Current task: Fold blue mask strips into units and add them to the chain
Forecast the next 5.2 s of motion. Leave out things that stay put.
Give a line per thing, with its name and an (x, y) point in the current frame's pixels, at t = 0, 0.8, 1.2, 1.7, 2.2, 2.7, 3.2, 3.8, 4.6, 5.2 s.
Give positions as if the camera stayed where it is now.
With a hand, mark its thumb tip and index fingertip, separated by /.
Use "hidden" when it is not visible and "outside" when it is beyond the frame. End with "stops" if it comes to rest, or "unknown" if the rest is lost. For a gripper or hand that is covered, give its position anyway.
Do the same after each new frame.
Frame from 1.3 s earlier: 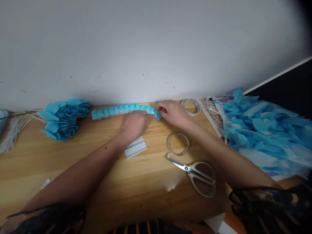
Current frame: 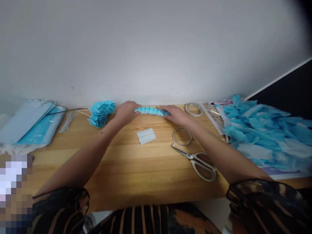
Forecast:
white-handled scissors: (196, 161) (196, 161) (196, 161) (195, 161) (192, 161) (220, 161) (217, 146) stops
thin tape roll: (182, 136) (182, 136) (182, 136) (182, 136) (182, 136) (179, 128) stops
left hand: (139, 112)/(141, 108) (130, 117)/(137, 110) (143, 139)/(144, 135) (159, 148)/(160, 145) (175, 141)/(176, 143) (181, 136)/(181, 132) (153, 166)/(159, 161) (134, 209)/(141, 204) (131, 196)/(135, 194) (134, 195)/(137, 193)
right hand: (164, 116)/(159, 107) (175, 115)/(170, 106) (184, 133)/(176, 124) (202, 164)/(194, 158) (198, 167)/(191, 158) (221, 169)/(217, 157) (216, 148)/(212, 141) (164, 116)/(160, 111) (216, 127)/(209, 122) (212, 126)/(210, 126)

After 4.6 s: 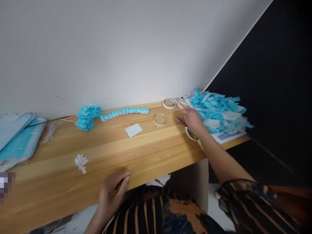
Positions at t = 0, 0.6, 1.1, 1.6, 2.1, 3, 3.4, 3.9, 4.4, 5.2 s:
thick white tape roll: (169, 103) (169, 103) (169, 104) (169, 103) (169, 104) (166, 105) (166, 106) (167, 104) (168, 104) (162, 107)
clump of white paper scraps: (81, 162) (81, 162) (81, 162) (81, 162) (81, 162) (81, 162) (81, 162) (81, 162) (81, 162) (91, 166)
left hand: (128, 176)/(131, 175) (130, 176)/(132, 175) (129, 178)/(131, 177) (129, 176)/(131, 175) (127, 176)/(131, 177) (127, 178)/(128, 176) (127, 178)/(128, 176) (127, 178)/(129, 176) (127, 176)/(132, 177) (96, 172)/(94, 152)
right hand: (185, 113)/(181, 111) (183, 113)/(183, 114) (174, 109)/(173, 108) (169, 108)/(171, 108) (169, 108)/(171, 109) (171, 100)/(168, 105) (165, 110)/(166, 111) (167, 108)/(168, 109) (168, 108)/(167, 105) (150, 137)/(144, 135)

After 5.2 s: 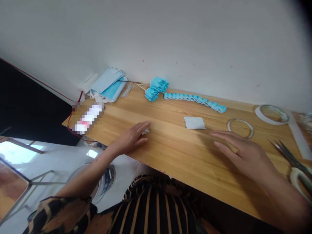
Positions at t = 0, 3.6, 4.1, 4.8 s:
smartphone: (88, 118) (88, 113) (90, 114) (95, 115)
left hand: (147, 139)/(151, 122) (97, 120)/(84, 107) unknown
right hand: (219, 143)/(209, 136) (273, 175)/(234, 167) outside/(292, 161) (251, 131)/(240, 128)

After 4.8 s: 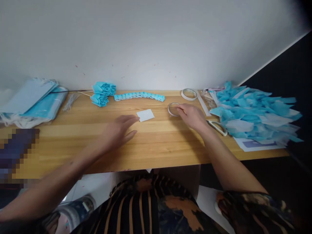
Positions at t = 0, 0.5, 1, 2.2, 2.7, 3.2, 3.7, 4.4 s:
small rectangular mask piece: (145, 115) (150, 108) (149, 107) (144, 106) (144, 106) (148, 111) (150, 111) (149, 118)
left hand: (135, 130)/(139, 119) (147, 106)/(144, 109) (144, 102)/(143, 107) (145, 105)/(143, 107) (145, 105)/(143, 106) (147, 107)/(144, 108) (146, 113)/(147, 116) (145, 120)/(145, 121)
right hand: (178, 109)/(174, 109) (159, 95)/(152, 97) (152, 106)/(153, 109) unknown

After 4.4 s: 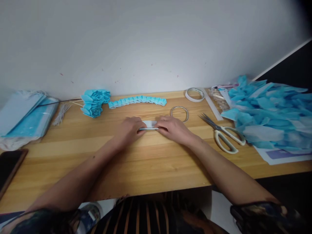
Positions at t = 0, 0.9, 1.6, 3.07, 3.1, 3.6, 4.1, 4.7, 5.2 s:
left hand: (143, 130)/(145, 131) (151, 130)/(153, 126) (148, 120)/(149, 122) (113, 99)/(117, 102) (104, 96)/(108, 99) (65, 98)/(72, 94) (77, 102)/(76, 97) (101, 108)/(87, 93) (98, 107)/(83, 91)
right hand: (157, 128)/(155, 130) (180, 123)/(180, 122) (179, 117)/(178, 118) (179, 111)/(180, 115) (179, 111)/(180, 115) (177, 110)/(175, 111) (125, 109)/(117, 93) (102, 102)/(100, 94) (99, 104)/(97, 97)

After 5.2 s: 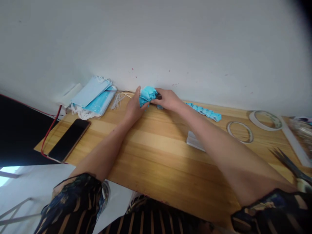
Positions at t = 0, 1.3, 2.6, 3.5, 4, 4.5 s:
bunch of blue mask flowers: (148, 96) (147, 96) (140, 96) stops
left hand: (148, 103)/(140, 86) (148, 100)/(142, 86) (116, 97)/(113, 98) (115, 105)/(111, 106) (117, 96)/(118, 94) unknown
right hand: (151, 101)/(150, 93) (153, 97)/(150, 86) (201, 132)/(188, 121) (249, 186)/(231, 170) (246, 170)/(234, 164) (241, 169)/(230, 162)

